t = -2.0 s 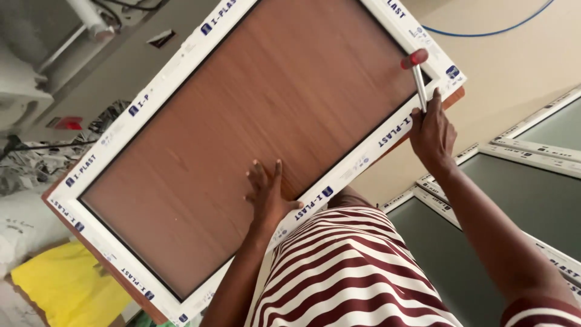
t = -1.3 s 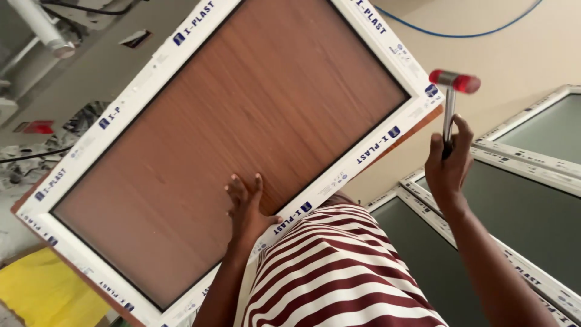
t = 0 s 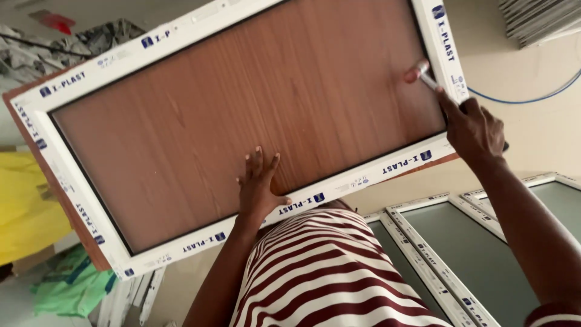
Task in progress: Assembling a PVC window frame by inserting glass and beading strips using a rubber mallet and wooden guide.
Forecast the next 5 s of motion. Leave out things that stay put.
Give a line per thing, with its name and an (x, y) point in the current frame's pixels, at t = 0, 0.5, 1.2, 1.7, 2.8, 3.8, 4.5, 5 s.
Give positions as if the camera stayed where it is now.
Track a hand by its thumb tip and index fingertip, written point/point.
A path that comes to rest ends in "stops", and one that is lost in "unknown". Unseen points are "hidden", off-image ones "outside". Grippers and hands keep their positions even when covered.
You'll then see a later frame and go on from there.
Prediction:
white PVC window sash with glass: (250, 123) (250, 123) (255, 117) (204, 138) (200, 142) (214, 161) (208, 155) (181, 154)
red-headed mallet: (438, 89) (422, 45) (146, 193) outside outside (75, 307) (209, 324) outside
left hand: (291, 205)/(277, 153) (290, 207)/(274, 156) (122, 236)/(99, 232) (110, 237)/(87, 235) (93, 236)/(100, 235) (86, 238)/(95, 232) (101, 229)/(104, 224) (100, 230)/(102, 225)
right hand: (458, 114)/(441, 90) (448, 73)/(435, 49) (243, 158)/(251, 144) (104, 238)/(115, 241) (83, 239)/(96, 241) (132, 282)/(143, 276) (231, 313)/(241, 314) outside

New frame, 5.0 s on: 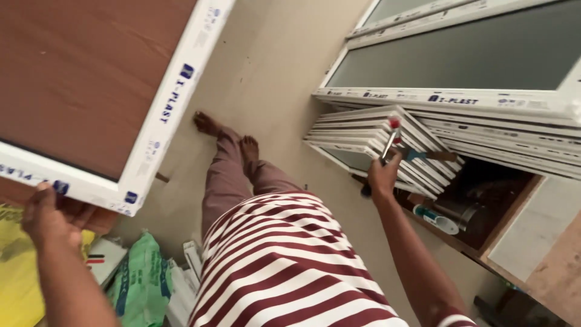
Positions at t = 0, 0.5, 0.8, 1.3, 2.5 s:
white PVC window sash with glass: (82, 77) (49, 60) (77, 8) outside outside
red-headed mallet: (386, 150) (405, 138) (403, 140) (409, 145) hidden
left hand: (47, 186)/(49, 185) (47, 173)/(50, 176) (50, 182)/(54, 181) (25, 175)/(18, 184) outside
right hand: (376, 156)/(389, 148) (394, 138)/(398, 134) (382, 134)/(387, 131) (308, 84)/(313, 78) outside

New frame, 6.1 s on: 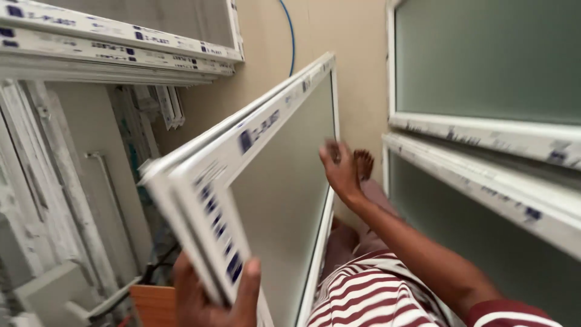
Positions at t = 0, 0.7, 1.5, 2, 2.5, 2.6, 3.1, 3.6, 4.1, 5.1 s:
white PVC window sash with glass: (277, 195) (273, 308) (294, 156) (295, 44) outside outside outside outside hidden outside
left hand: (255, 259)/(210, 232) (265, 317)/(241, 272) unknown
right hand: (319, 157)/(325, 146) (237, 165)/(248, 182) outside outside unknown

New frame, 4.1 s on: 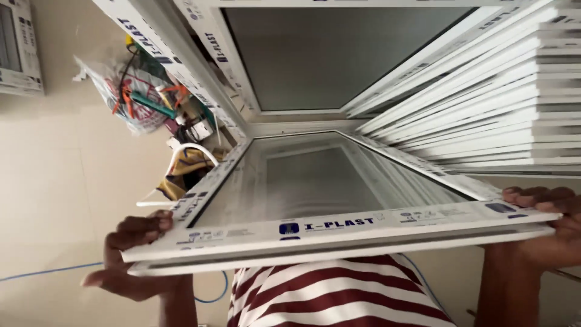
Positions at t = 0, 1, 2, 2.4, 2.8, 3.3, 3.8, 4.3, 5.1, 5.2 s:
white PVC window sash with glass: (313, 182) (318, 183) (318, 165) (319, 158) (317, 156) (317, 147) (333, 90) (319, 80) (337, 81) (338, 79)
left hand: (84, 292)/(148, 253) (60, 284)/(146, 249) (127, 228)/(179, 215) (141, 209)/(184, 203) (142, 197)/(183, 194) (156, 176)/(191, 175) (167, 99)/(163, 104) (277, 77)/(277, 79) (333, 30)/(337, 56) (332, 36)/(335, 60)

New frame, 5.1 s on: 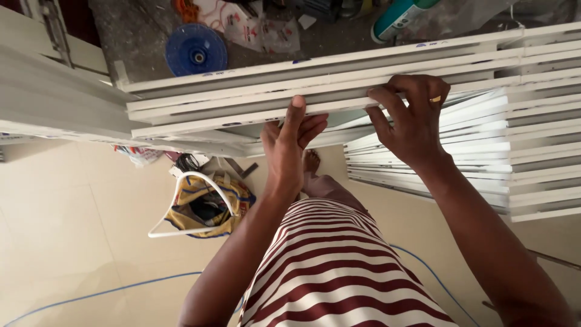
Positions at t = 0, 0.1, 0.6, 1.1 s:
left hand: (298, 102)/(309, 110) (298, 105)/(308, 113) (295, 194)/(298, 189) (328, 200)/(326, 198)
right hand: (368, 106)/(370, 95) (363, 112)/(371, 94) (358, 239)/(353, 161) (334, 286)/(327, 251)

